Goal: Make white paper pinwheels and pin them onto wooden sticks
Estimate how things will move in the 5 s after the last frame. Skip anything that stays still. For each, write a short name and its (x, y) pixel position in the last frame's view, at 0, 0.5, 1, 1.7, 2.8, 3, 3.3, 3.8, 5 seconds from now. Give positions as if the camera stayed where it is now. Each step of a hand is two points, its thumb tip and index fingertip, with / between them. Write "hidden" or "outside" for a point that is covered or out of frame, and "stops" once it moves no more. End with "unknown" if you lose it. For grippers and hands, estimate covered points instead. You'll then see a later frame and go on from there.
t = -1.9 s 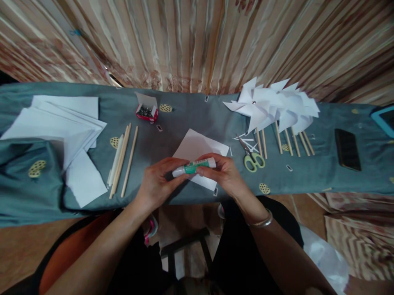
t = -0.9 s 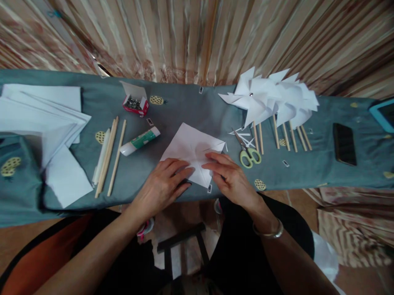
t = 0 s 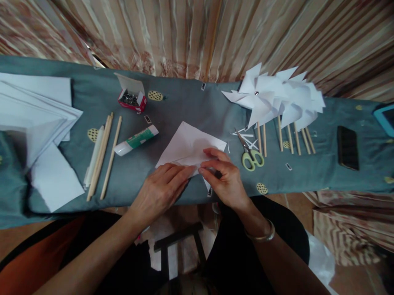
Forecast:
left hand: (187, 182)/(196, 171) (187, 182)/(196, 174) (187, 179)/(195, 172) (187, 177)/(194, 171) (188, 178)/(194, 171) (188, 178)/(193, 171) (186, 177)/(192, 171) (176, 174)/(182, 166) (190, 193)/(198, 181)
right hand: (201, 169)/(199, 169) (199, 166)/(197, 168) (199, 167)/(198, 168) (199, 166)/(197, 166) (199, 166)/(191, 159) (200, 167)/(190, 159) (222, 152)/(215, 135) (216, 162)/(212, 153) (200, 170)/(196, 171)

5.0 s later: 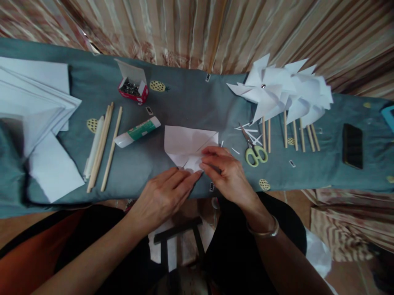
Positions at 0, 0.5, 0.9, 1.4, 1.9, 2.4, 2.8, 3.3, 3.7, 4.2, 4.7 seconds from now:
left hand: (192, 187)/(201, 175) (191, 188)/(197, 179) (191, 187)/(197, 178) (191, 187)/(197, 178) (190, 187)/(197, 179) (192, 186)/(197, 179) (191, 185)/(197, 178) (172, 176)/(182, 168) (173, 171)/(182, 161) (189, 182)/(192, 177) (186, 189)/(189, 185)
right hand: (203, 164)/(198, 166) (199, 164)/(197, 165) (200, 164)/(197, 166) (200, 164)/(195, 163) (200, 165)/(190, 159) (199, 168)/(187, 160) (210, 159)/(195, 147) (217, 147)/(213, 132) (214, 161)/(213, 150) (223, 158)/(213, 151) (225, 179)/(210, 174)

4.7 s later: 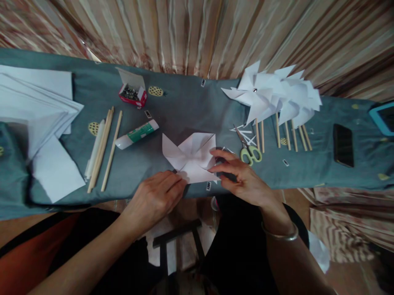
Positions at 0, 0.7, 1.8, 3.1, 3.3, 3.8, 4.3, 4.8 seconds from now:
left hand: (183, 188)/(186, 184) (185, 190)/(195, 178) (187, 188)/(197, 179) (188, 188)/(198, 179) (188, 188)/(198, 179) (189, 188)/(197, 180) (187, 186)/(196, 181) (188, 187)/(193, 184)
right hand: (221, 178)/(206, 173) (201, 167)/(195, 166) (200, 163)/(196, 165) (198, 165)/(190, 167) (198, 166)/(190, 165) (197, 166)/(189, 161) (201, 165)/(188, 160) (193, 168)/(186, 161)

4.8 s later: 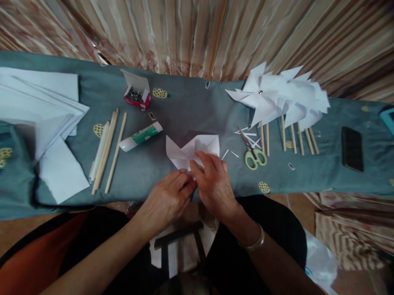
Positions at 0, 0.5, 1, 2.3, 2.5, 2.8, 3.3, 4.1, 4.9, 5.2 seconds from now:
white pinwheel paper with slit corners: (193, 157) (192, 157) (194, 157) (198, 163) (196, 161) (197, 164) stops
left hand: (192, 190)/(196, 187) (194, 191)/(199, 185) (194, 190)/(197, 184) (199, 192)/(203, 184) (198, 190)/(200, 185) (196, 193)/(198, 190) (195, 195)/(207, 184) stops
right hand: (196, 171)/(190, 163) (204, 171)/(193, 162) (218, 157)/(208, 141) (228, 169)/(221, 165) (233, 167)/(223, 162) (222, 180)/(217, 176) (210, 172)/(207, 174) (207, 172)/(204, 171) (205, 174)/(198, 172) (204, 174)/(198, 172)

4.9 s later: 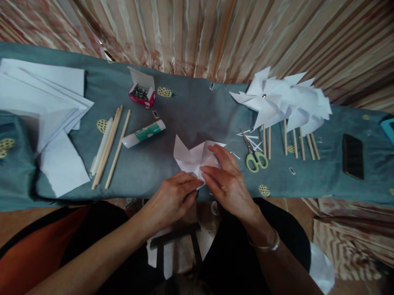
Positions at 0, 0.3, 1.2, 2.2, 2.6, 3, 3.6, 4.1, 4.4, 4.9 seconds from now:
left hand: (196, 189)/(207, 185) (196, 189)/(208, 185) (195, 188)/(208, 184) (193, 181)/(199, 174) (192, 179)/(199, 171) (192, 181)/(202, 171) (193, 181)/(199, 174) stops
right hand: (206, 173)/(199, 172) (206, 174)/(199, 171) (207, 173)/(198, 170) (205, 177)/(192, 167) (207, 176)/(196, 168) (209, 175)/(197, 169) (207, 174)/(197, 168) (206, 174)/(194, 167) (209, 172)/(198, 167) (212, 172)/(198, 165)

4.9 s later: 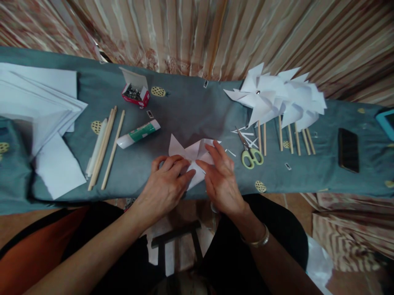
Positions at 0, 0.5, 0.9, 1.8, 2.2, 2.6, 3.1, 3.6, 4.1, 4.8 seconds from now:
right hand: (207, 170)/(194, 164) (204, 171)/(193, 164) (202, 172)/(193, 167) (203, 171)/(193, 167) (205, 170)/(194, 165) (205, 169)/(194, 164) (202, 169)/(192, 165) (203, 171)/(191, 166) (209, 171)/(196, 167) (209, 162)/(213, 143)

